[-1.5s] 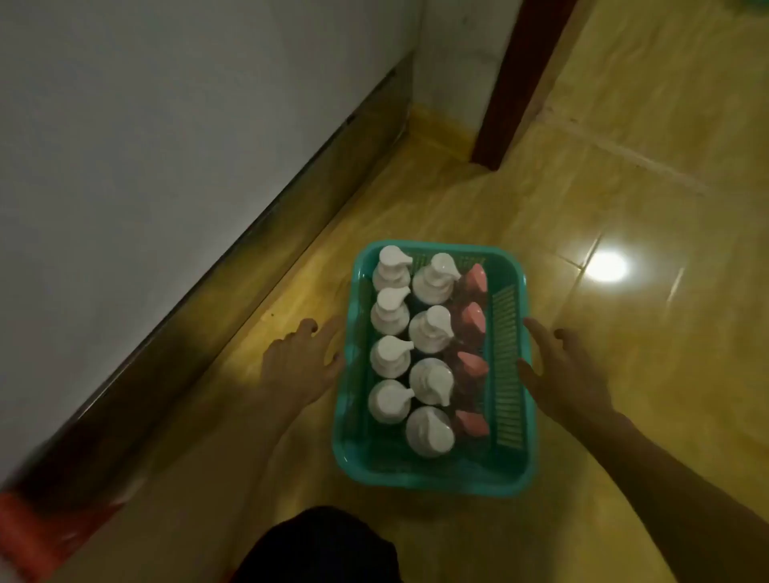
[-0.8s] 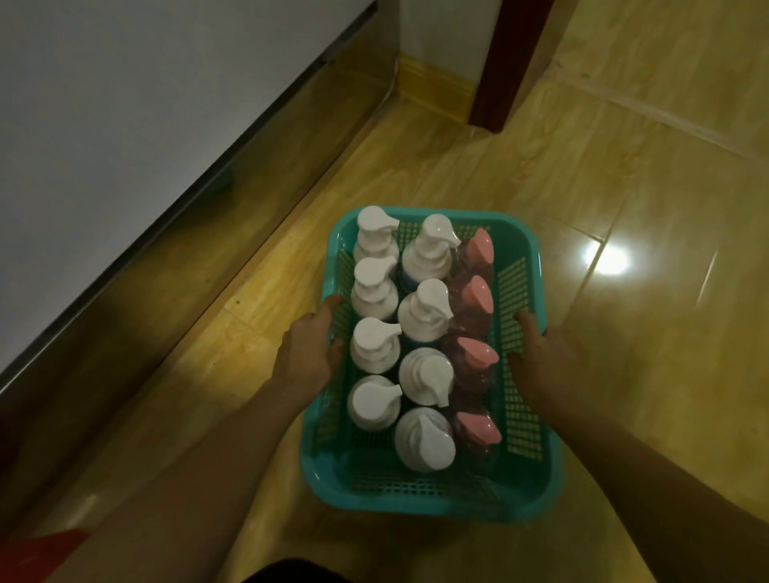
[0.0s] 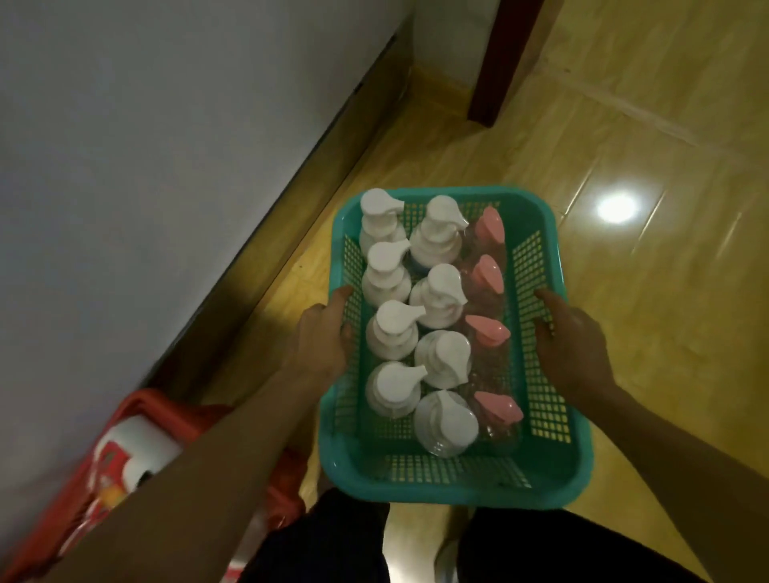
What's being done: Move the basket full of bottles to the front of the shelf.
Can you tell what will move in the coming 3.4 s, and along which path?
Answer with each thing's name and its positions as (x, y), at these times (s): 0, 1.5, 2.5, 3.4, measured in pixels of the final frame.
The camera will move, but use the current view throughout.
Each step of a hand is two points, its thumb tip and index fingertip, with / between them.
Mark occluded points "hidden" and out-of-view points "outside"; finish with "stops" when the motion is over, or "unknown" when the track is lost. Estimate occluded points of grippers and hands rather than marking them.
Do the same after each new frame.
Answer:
teal plastic basket: (454, 349) outside hidden hidden
pink pump bottle: (495, 417) outside hidden hidden
pink pump bottle: (483, 284) outside hidden hidden
white pump bottle with blue label: (446, 422) outside hidden hidden
white pump bottle with blue label: (442, 358) outside hidden hidden
left hand: (350, 318)/(349, 281) outside unknown

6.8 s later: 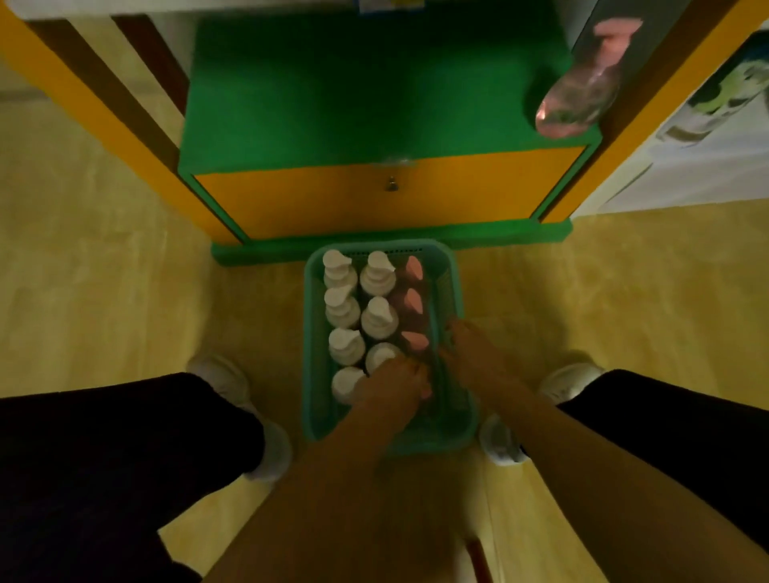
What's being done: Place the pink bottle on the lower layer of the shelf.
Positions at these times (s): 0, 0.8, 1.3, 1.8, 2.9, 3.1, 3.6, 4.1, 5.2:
pink pump bottle: hidden hidden (426, 354) (338, 221) (389, 188) (401, 186) (415, 174) (399, 170) (380, 105)
pink pump bottle: (415, 345) (422, 340) (462, 297) (451, 187) (481, 117) (498, 90) stops
left hand: (415, 383)/(416, 376) (425, 393)/(422, 389) (411, 324)/(411, 324) (328, 112)/(343, 126) (358, 77)/(377, 118) (370, 72)/(386, 109) (397, 67)/(402, 90) (391, 67)/(402, 73) (357, 85)/(341, 81)
right hand: (438, 343)/(446, 327) (427, 341)/(429, 337) (483, 273)/(475, 267) (491, 86)/(460, 119) (495, 86)/(499, 80) (507, 66)/(517, 47) (510, 64)/(523, 49) (526, 73)/(565, 50) (340, 138)/(404, 105)

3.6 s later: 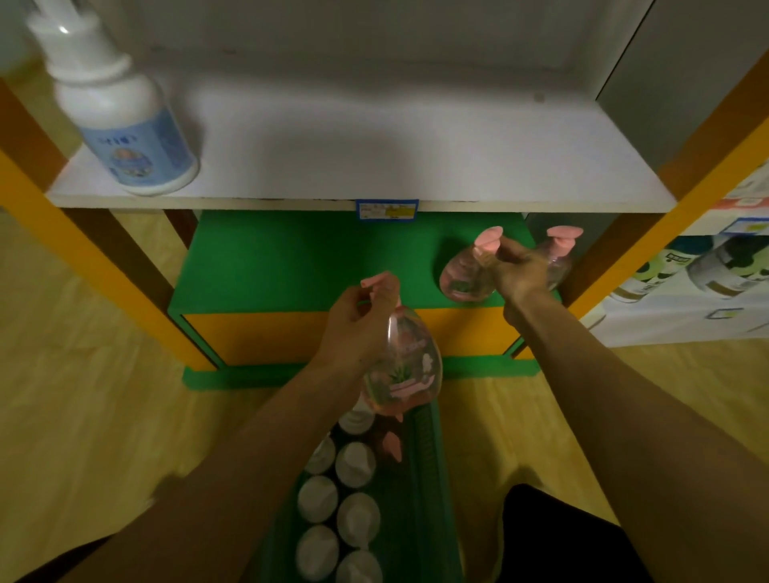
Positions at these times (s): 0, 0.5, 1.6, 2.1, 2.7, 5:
pink pump bottle: (402, 358) (384, 364) (367, 297) (387, 264) (391, 270) (391, 270)
pink pump bottle: (389, 447) (389, 447) (389, 447) (389, 447) (389, 447) (415, 469)
pink pump bottle: (390, 413) (390, 413) (390, 413) (390, 413) (390, 413) (407, 409)
left hand: (390, 271)/(392, 281) (385, 276)/(393, 276) (353, 281)/(339, 270) (321, 303)/(328, 292) (341, 303)/(346, 296) (418, 449)/(424, 432)
right hand: (480, 253)/(490, 240) (494, 268)/(524, 251) (334, 318)/(392, 285) (355, 280)/(417, 267) (380, 302)/(444, 266) (427, 397)/(422, 396)

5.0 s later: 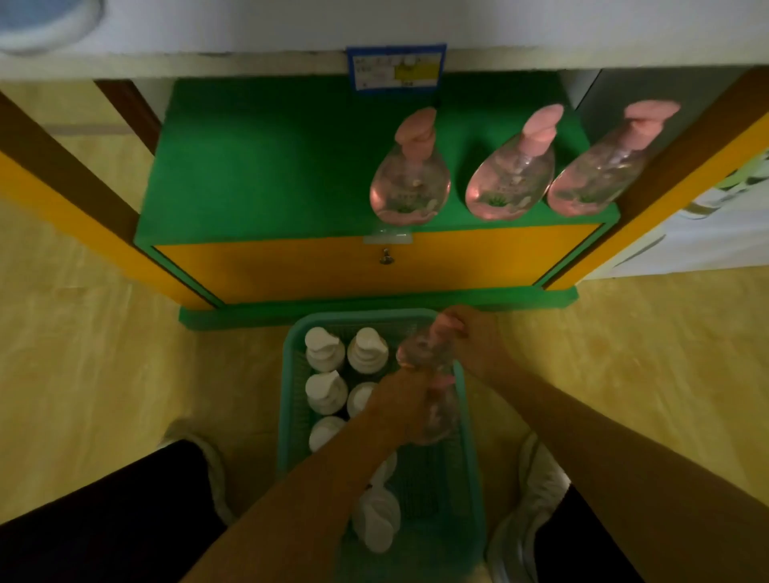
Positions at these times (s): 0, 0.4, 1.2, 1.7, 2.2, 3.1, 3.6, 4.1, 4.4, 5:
pink pump bottle: (435, 411) (393, 407) (227, 346) (180, 334) (189, 314) (209, 303) (200, 304) (194, 193) (195, 190) (187, 188)
pink pump bottle: (425, 349) (440, 330) (393, 300) (332, 274) (321, 196) (310, 180) (316, 178) stops
left hand: (438, 392)/(444, 372) (391, 350)/(381, 357) (173, 187)/(240, 253) (113, 188)/(188, 252) (130, 189)/(194, 244) (167, 150)/(211, 196) (120, 156)/(170, 202) (97, 243)/(97, 250) (108, 247)/(109, 251) (162, 254)/(161, 261)
right hand: (448, 335)/(442, 334) (464, 279)/(465, 281) (421, 143)/(369, 206) (286, 187)/(316, 184) (287, 155)/(307, 135) (270, 158)/(308, 149) (174, 304)/(197, 251) (183, 215)/(206, 170) (191, 212)/(213, 169) (241, 259)/(252, 210)

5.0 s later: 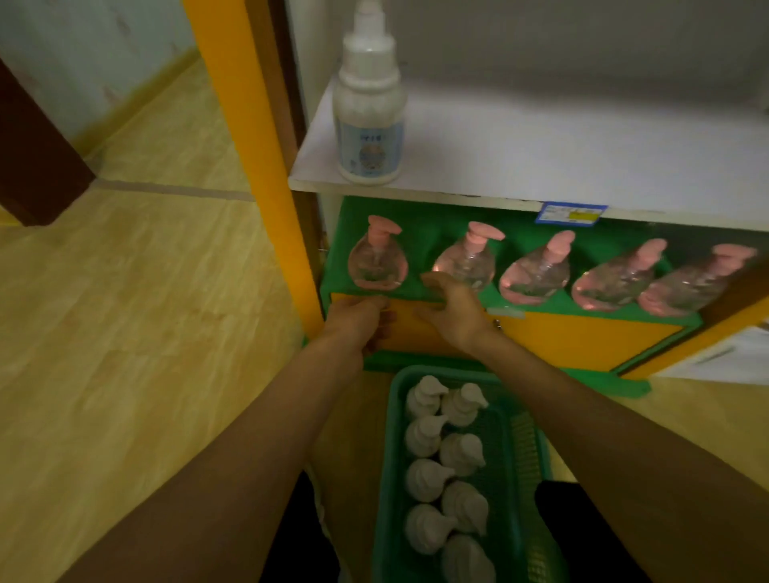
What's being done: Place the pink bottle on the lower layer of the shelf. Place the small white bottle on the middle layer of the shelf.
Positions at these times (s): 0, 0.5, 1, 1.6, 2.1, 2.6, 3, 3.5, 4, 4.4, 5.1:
white pump bottle with blue label: (467, 561) (467, 561) (467, 561) (470, 566) (483, 564) (552, 502) (516, 368) (507, 356) (487, 340) (452, 330) (410, 306)
white pump bottle with blue label: (465, 507) (465, 507) (465, 507) (466, 506) (482, 495) (557, 404) (628, 322) (605, 342) (572, 335) (550, 323) (491, 146)
left hand: (385, 301)/(390, 306) (469, 361)/(474, 377) (485, 559)/(473, 527) (470, 554)/(472, 519) (491, 570)/(494, 528) (560, 466)/(561, 442) (482, 246)/(490, 245) (516, 246)/(533, 284) (512, 227)/(518, 256) (457, 210)/(454, 233) (360, 196)/(392, 226)
right hand: (413, 311)/(421, 278) (525, 380)/(523, 368) (502, 514)/(493, 479) (480, 516)/(462, 483) (483, 507)/(477, 472) (560, 406)/(559, 370) (709, 243)/(664, 257) (632, 237)/(570, 272) (594, 231)/(547, 258) (565, 221)/(534, 255) (521, 27)/(512, 86)

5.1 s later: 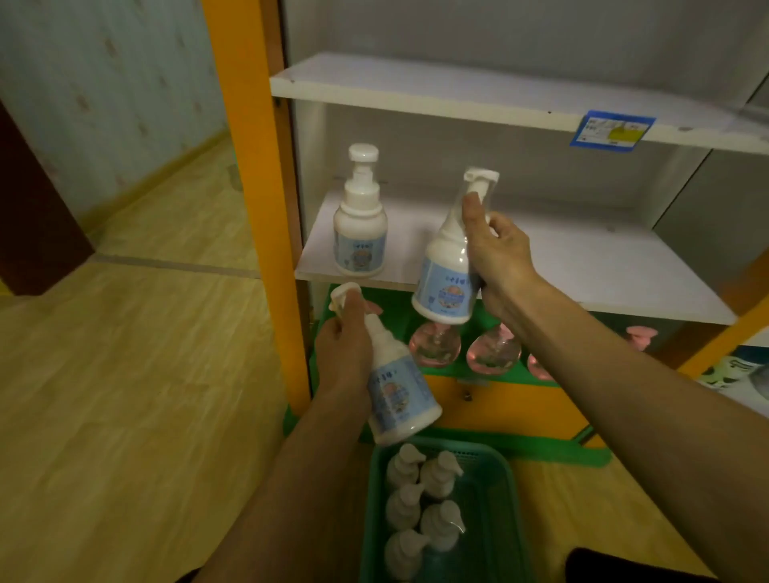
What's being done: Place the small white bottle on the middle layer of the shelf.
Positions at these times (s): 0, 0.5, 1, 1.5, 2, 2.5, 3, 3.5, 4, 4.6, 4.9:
white pump bottle with blue label: (393, 375) (399, 361) (403, 361) (408, 363) (437, 367) (469, 370) (547, 320) (541, 237) (527, 233) stops
white pump bottle with blue label: (451, 258) (438, 231) (428, 226) (440, 229) stops
left hand: (358, 291)/(380, 313) (353, 273)/(369, 301) (358, 277)/(374, 304) (367, 276)/(378, 302) (416, 278)/(414, 296) (464, 302)/(459, 317) (456, 299)/(457, 319) (433, 312)/(446, 328) stops
right hand: (464, 194)/(462, 224) (450, 180)/(438, 190) (436, 185)/(426, 193) (449, 186)/(439, 192) (505, 280)/(500, 259) (449, 437)/(473, 336) (512, 373)/(549, 316) (505, 286)/(550, 230) (494, 267)/(540, 224) (482, 272)/(527, 227) (488, 272)/(533, 225)

